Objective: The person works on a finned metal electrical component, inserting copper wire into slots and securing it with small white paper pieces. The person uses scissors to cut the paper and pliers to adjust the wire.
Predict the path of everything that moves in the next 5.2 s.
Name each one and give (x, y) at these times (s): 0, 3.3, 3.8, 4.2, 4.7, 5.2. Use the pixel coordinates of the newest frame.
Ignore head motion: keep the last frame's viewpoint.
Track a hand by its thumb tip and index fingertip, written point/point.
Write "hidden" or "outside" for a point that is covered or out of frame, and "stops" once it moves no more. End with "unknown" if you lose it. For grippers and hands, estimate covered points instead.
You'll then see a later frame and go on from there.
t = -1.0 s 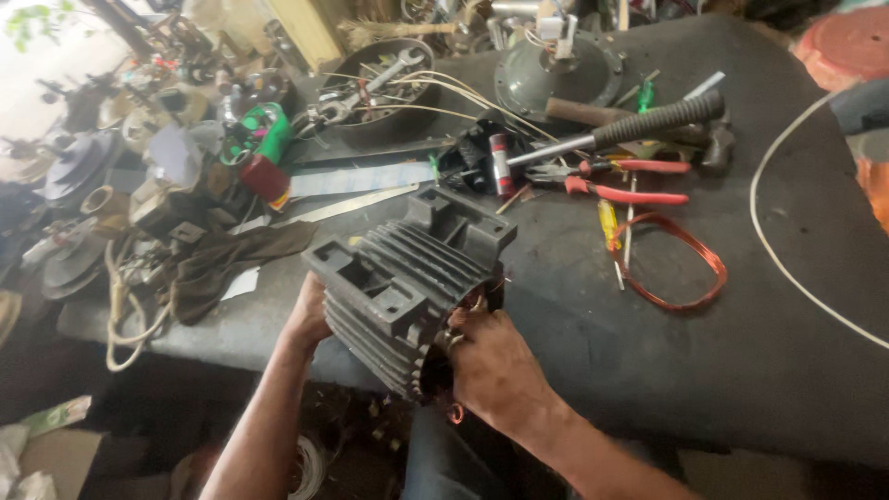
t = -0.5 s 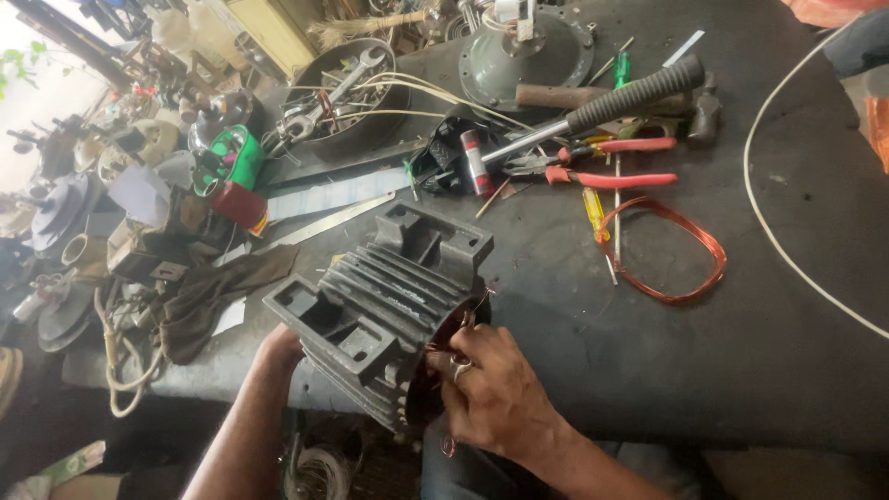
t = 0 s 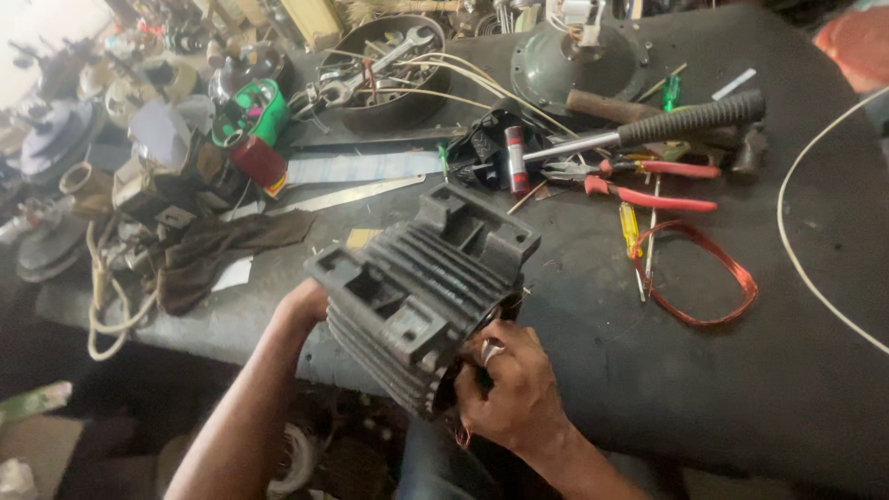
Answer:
finned metal motor housing: (421, 296) (443, 258) stops
narrow folded white paper piece: hidden (353, 249) (370, 267) (402, 179) (511, 172) (517, 184)
left hand: (387, 298)/(399, 267) (339, 268)/(334, 256) (368, 265)/(362, 258) (385, 196)/(385, 187) (483, 183)/(486, 162) (493, 199)/(496, 176)
right hand: (470, 366)/(467, 353) (645, 327)/(627, 306) (638, 369)/(622, 350) (766, 112)/(756, 89) (539, 187)/(542, 162) (534, 181)/(543, 181)

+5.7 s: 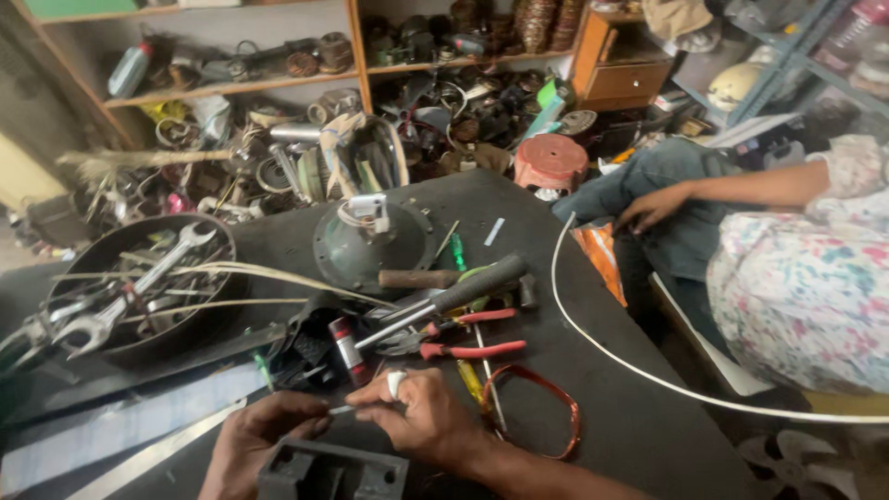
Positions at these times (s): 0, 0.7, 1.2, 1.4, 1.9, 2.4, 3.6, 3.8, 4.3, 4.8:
red-headed mallet with black grip: (431, 308) (431, 308) (431, 308) (442, 309) (437, 369) (445, 385) stops
red-handled pliers: (458, 337) (458, 337) (458, 337) (458, 337) (451, 387) (463, 403) stops
long white paper strip with blue lines: (132, 431) (132, 431) (132, 431) (132, 431) (132, 431) (132, 431) (94, 444) (75, 450) (107, 425) (109, 409)
narrow folded white paper piece: (342, 408) (323, 433) (204, 435) hidden hidden hidden hidden outside stops
left hand: (319, 426)/(320, 411) (277, 456)/(275, 439) (241, 411)/(229, 399) (235, 418)/(213, 378) (243, 422)/(223, 391) (250, 424)/(226, 390) (42, 467)/(37, 446) outside (99, 431)/(37, 404) (142, 418)/(114, 406)
right hand: (360, 416)/(354, 397) (355, 443)/(349, 425) (473, 301)/(475, 292) (474, 307)/(474, 296) (427, 348)/(424, 339) (412, 333)/(405, 314) (419, 334)/(406, 328) (410, 348)/(400, 342) (279, 379)/(281, 362) (142, 443)/(137, 414)

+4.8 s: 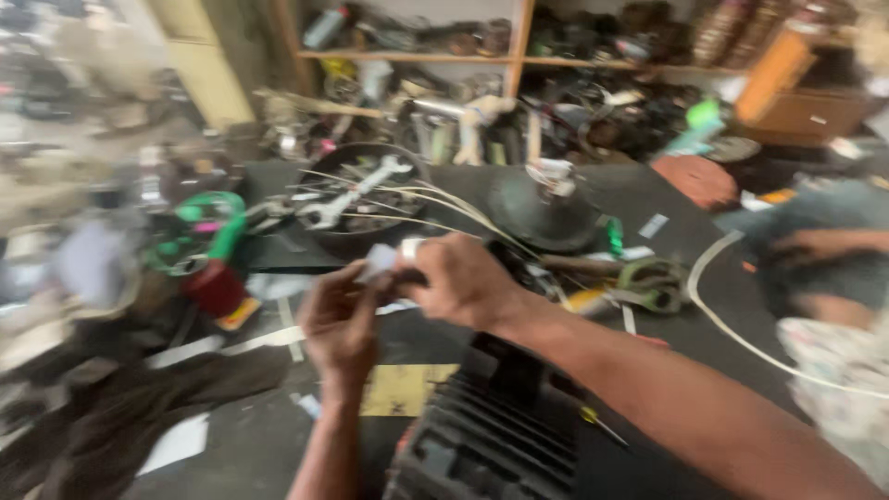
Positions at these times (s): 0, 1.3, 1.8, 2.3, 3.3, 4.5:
green-handled scissors: (636, 286) (720, 297) outside (288, 425) (292, 411) outside
long white paper strip with blue lines: (378, 264) (349, 300) (337, 299) (343, 303) (350, 311) (364, 330)
small white paper piece: hidden hidden hidden hidden (244, 322) outside
left hand: (377, 283)/(363, 267) (268, 290)/(242, 290) (239, 297)/(214, 298) (234, 308)/(207, 313) (236, 319)/(209, 331) outside
right hand: (393, 296)/(391, 275) (673, 306)/(672, 267) outside (276, 445)/(263, 471) (273, 443)/(282, 452) outside

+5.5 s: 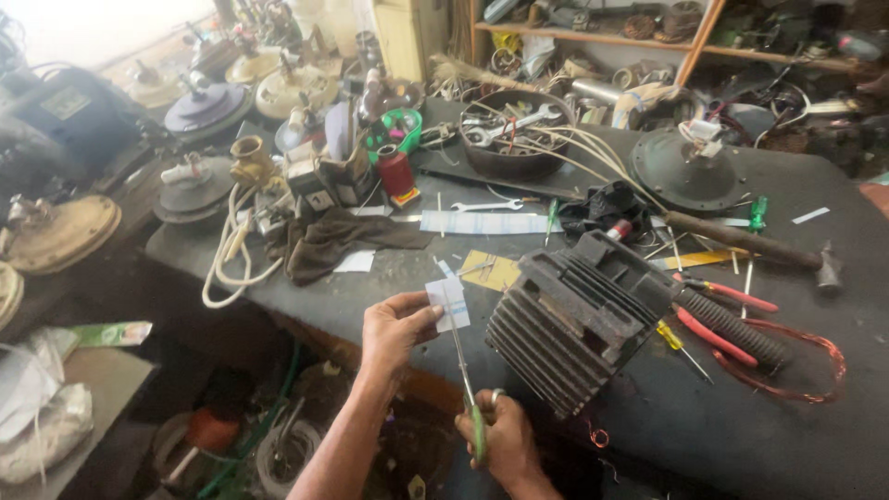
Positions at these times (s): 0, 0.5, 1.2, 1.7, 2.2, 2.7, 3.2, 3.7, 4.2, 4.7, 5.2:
finned metal motor housing: (576, 324) (576, 324) (576, 324) (576, 324) (576, 324) (576, 324) (550, 311) (541, 310) (545, 307) stops
green-handled scissors: (469, 393) (458, 372) (789, 261) (725, 262) stops
small white paper piece: (439, 306) (443, 301) (439, 279) outside outside (622, 388) (611, 378) (601, 370) (591, 362) (589, 361) hidden
small white paper offcut: (458, 301) (460, 299) (477, 309) stops
left hand: (437, 307)/(439, 296) (441, 303)/(442, 294) (444, 284)/(431, 267) outside outside (461, 357)/(460, 352) (484, 302)/(486, 295) (475, 288)/(480, 289) (479, 300)/(483, 289) (474, 296)/(480, 288) (484, 298)/(487, 287)
right hand: (458, 417)/(465, 421) (449, 389)/(454, 399) (816, 306)/(823, 276) outside outside (639, 412)/(643, 394) (593, 363)/(602, 349) (580, 373)/(588, 370) (592, 377)/(597, 365) (597, 375)/(605, 368) (600, 377)/(598, 353)

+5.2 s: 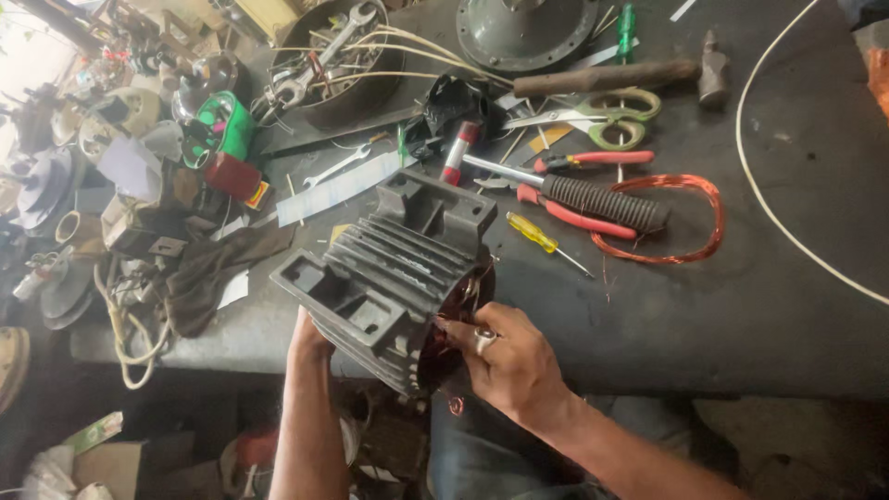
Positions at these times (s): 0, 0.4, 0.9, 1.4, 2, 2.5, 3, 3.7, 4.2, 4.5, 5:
finned metal motor housing: (389, 282) (390, 281) (383, 289) (391, 281) (411, 274) (442, 265) (442, 267) (441, 263) (440, 262) (452, 244) (455, 260)
left hand: (358, 283)/(362, 266) (324, 276)/(343, 262) (334, 275)/(352, 262) (343, 270)/(356, 258) (378, 264)/(377, 244) (410, 259)/(409, 218) (413, 266)/(420, 229) (409, 261)/(410, 216) (416, 259)/(418, 222) (420, 244)/(425, 217) (418, 253)/(424, 224)
right hand: (461, 342)/(446, 322) (455, 336)/(450, 325) (467, 364)/(444, 325) (472, 339)/(470, 305) (461, 322)/(457, 309) (441, 328)/(459, 329) (463, 366)/(449, 344) (459, 316)/(438, 299) (451, 305)/(451, 291) (455, 302)/(449, 291) (441, 316)/(443, 274)

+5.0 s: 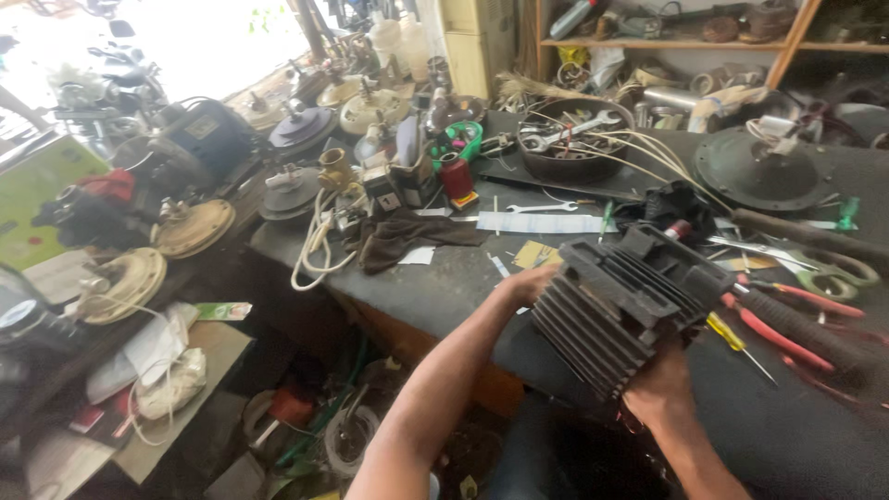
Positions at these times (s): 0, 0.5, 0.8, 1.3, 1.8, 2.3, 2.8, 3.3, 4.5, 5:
finned metal motor housing: (628, 312) (620, 310) (622, 313) (617, 311) (617, 312) (574, 311) (563, 309) (572, 302) (586, 309) (586, 303)
left hand: (581, 298)/(587, 281) (578, 297)/(587, 272) (583, 292)/(592, 276) (585, 275)/(594, 270) (572, 268)/(581, 275) (525, 283)/(536, 288) (524, 286)/(530, 290) (522, 269)/(531, 267) (538, 278)/(538, 259) (516, 263)/(527, 264)
right hand: (610, 345)/(629, 312) (643, 347)/(631, 310) (624, 342)/(632, 333) (614, 351)/(627, 309) (631, 358)/(616, 341) (647, 352)/(647, 346) outside/(883, 301) (615, 349)/(622, 353) (625, 345)/(626, 342) (666, 371)/(662, 355)

